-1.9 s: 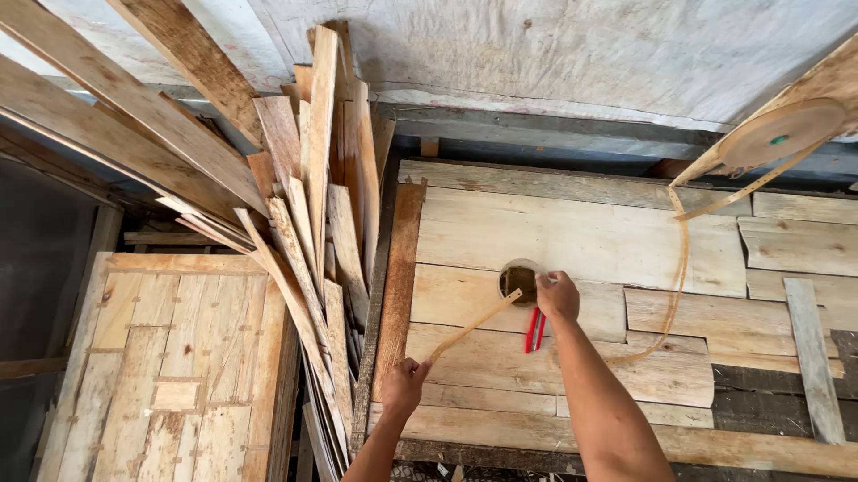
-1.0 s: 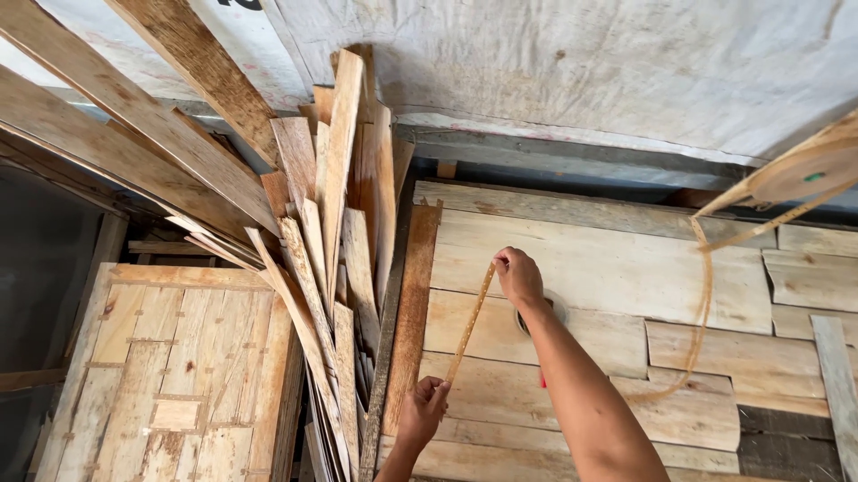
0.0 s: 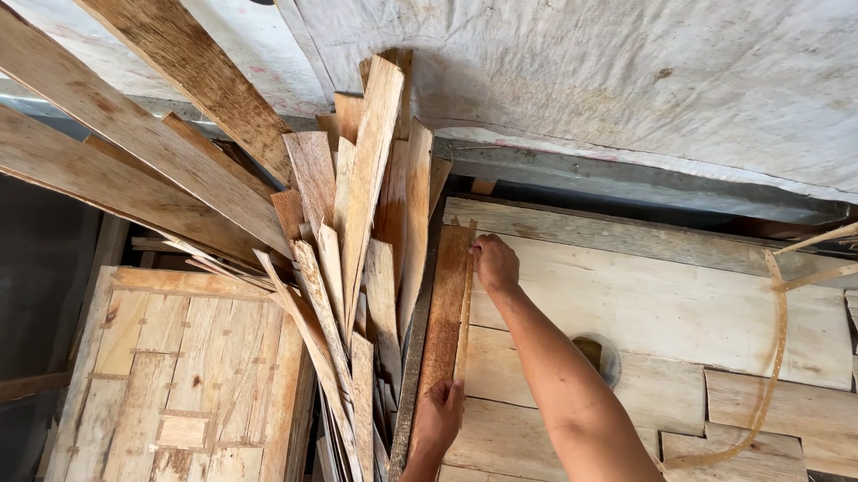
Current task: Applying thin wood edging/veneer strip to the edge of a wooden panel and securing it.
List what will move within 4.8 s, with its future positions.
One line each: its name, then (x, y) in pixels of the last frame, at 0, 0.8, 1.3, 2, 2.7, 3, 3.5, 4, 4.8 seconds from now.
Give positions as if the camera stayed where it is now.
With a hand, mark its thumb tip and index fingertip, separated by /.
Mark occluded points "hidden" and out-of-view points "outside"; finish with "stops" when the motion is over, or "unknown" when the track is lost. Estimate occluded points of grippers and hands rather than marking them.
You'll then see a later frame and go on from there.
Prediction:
right hand: (474, 249)/(472, 249) (472, 248)/(473, 251) (486, 257)/(479, 242) (482, 263)/(484, 253) (468, 250)/(484, 259) (466, 255)/(484, 260) (465, 261)/(482, 259) (465, 273)/(478, 260) (461, 291)/(472, 275)

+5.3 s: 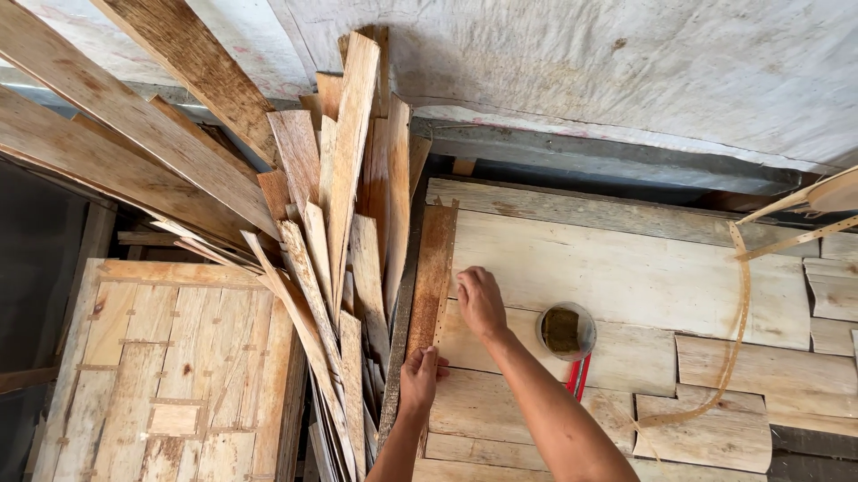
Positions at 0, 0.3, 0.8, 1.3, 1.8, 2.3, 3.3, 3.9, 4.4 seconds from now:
long strip of brown paper tape: (444, 285) (444, 285) (445, 285) (445, 284) (446, 287) (447, 281) (450, 266) stops
left hand: (432, 347)/(442, 362) (435, 348)/(442, 362) (436, 351)/(443, 364) (435, 350)/(442, 362) (434, 353)/(440, 366) (437, 347)/(423, 353) (470, 316)/(462, 281) stops
right hand: (460, 286)/(459, 278) (458, 292)/(454, 277) (446, 264)/(462, 274) (454, 264)/(463, 268) (451, 267)/(465, 271) (461, 263)/(470, 262) stops

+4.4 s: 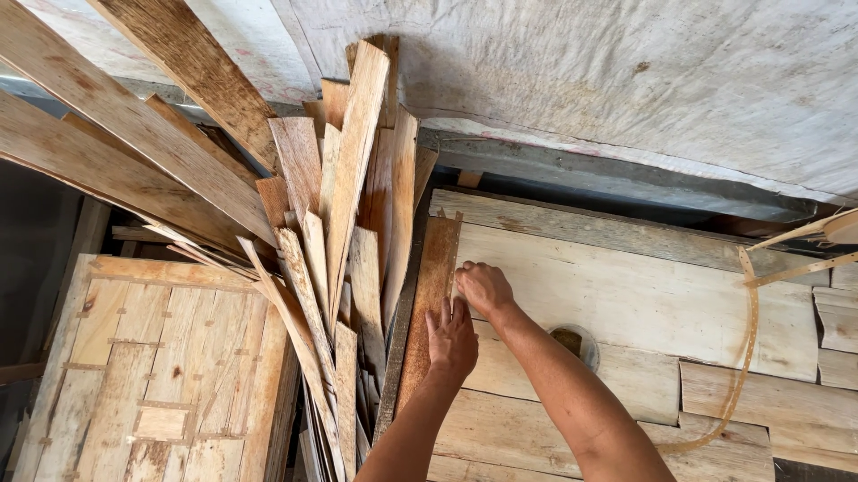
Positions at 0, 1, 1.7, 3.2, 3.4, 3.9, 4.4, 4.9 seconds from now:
long strip of brown paper tape: (450, 284) (449, 284) (447, 283) (451, 290) (452, 292) (453, 300) (452, 312) (452, 312)
left hand: (474, 337)/(463, 300) (471, 336)/(460, 300) (448, 339)/(425, 331) (447, 359)/(432, 341) (447, 374)/(428, 360) (425, 365)/(421, 362) (429, 376)/(422, 376) (442, 369)/(438, 374)
right hand: (462, 283)/(467, 283) (455, 277)/(466, 272) (459, 272)/(463, 274) (444, 314)/(461, 292) (444, 327)/(462, 296) (459, 343)/(459, 336) (444, 399)/(446, 393) (442, 405)/(446, 398)

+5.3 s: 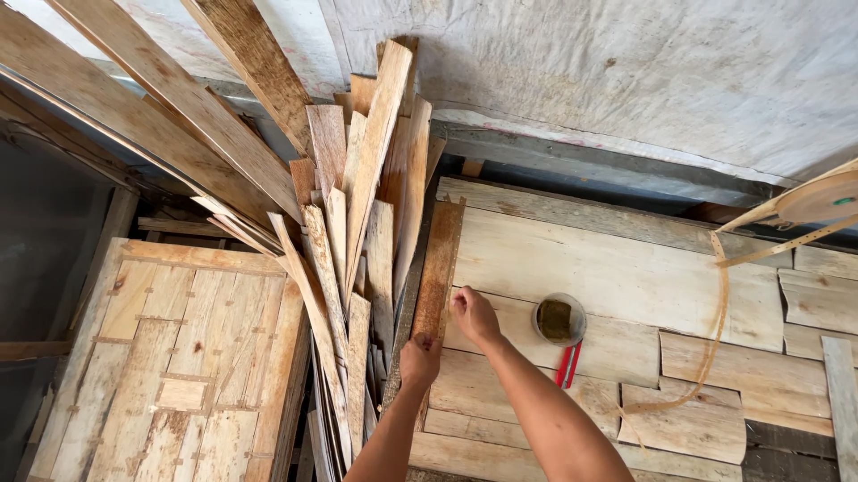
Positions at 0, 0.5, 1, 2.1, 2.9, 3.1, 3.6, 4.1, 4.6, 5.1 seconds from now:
long strip of brown paper tape: (450, 278) (450, 273) (449, 274) (448, 251) (462, 255) stops
short strip of brown paper tape: hidden hidden hidden hidden (440, 365) (476, 358) (537, 362) (576, 322) (557, 322) (555, 318)
left hand: (437, 339)/(434, 341) (439, 336)/(435, 340) (439, 338)/(436, 340) (473, 361)/(468, 367) (438, 363)/(437, 361) (464, 373)/(463, 372) (513, 379)/(511, 378) (553, 335)/(551, 329) (543, 319)/(539, 316) (542, 317)/(538, 308)
right hand: (453, 300)/(458, 299) (451, 287)/(459, 291) (439, 304)/(458, 294) (435, 302)/(451, 290) (468, 335)/(464, 338) (474, 371)/(471, 374) (529, 365)/(529, 373) (581, 337)/(586, 331) (552, 321)/(567, 325) (552, 318)/(569, 317)

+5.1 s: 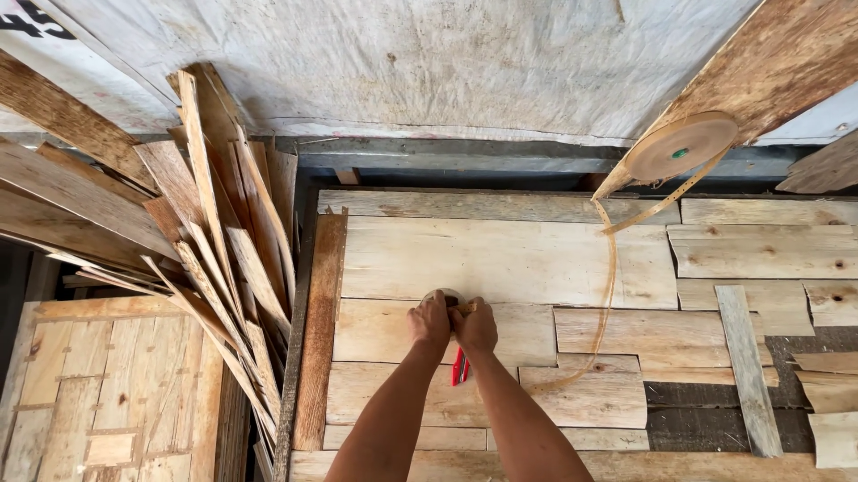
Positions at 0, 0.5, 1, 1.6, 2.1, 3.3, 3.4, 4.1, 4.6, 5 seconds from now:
short strip of brown paper tape: (454, 309) (459, 309) (458, 306) (458, 305) (460, 305) (459, 309) (460, 309) (470, 312) (460, 316) (452, 329)
left hand: (442, 310)/(437, 302) (441, 319)/(435, 304) (447, 313)/(441, 301) (443, 309)/(440, 308) (444, 312)/(442, 314) (447, 318)/(440, 322) (448, 318)/(441, 321) (456, 324)/(454, 323) (452, 329)/(444, 324) (449, 344)/(438, 345)

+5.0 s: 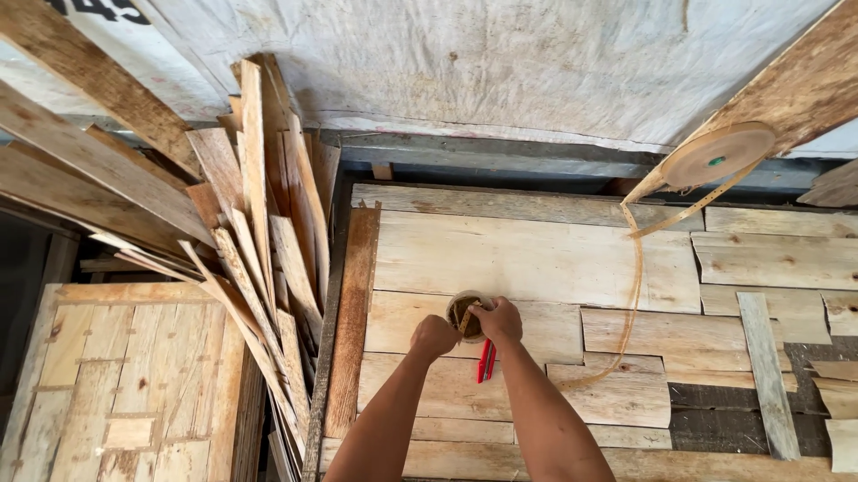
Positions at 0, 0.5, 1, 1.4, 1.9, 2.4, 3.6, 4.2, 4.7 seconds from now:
short strip of brown paper tape: (464, 323) (455, 339) (437, 350) (413, 354) (363, 364) (351, 353) stops
left hand: (461, 337)/(449, 338) (440, 365)/(435, 370) (425, 375)/(418, 377) (402, 382)/(397, 387) (357, 390)/(355, 395) (349, 381)/(347, 387) (348, 383)/(350, 391) stops
right hand: (470, 307)/(488, 305) (468, 306)/(485, 310) (450, 325)/(456, 324) (425, 327)/(431, 326) (368, 332)/(373, 332) (352, 326)/(357, 326) (350, 326)/(356, 330) (359, 323)/(366, 318) (350, 329)/(362, 324)

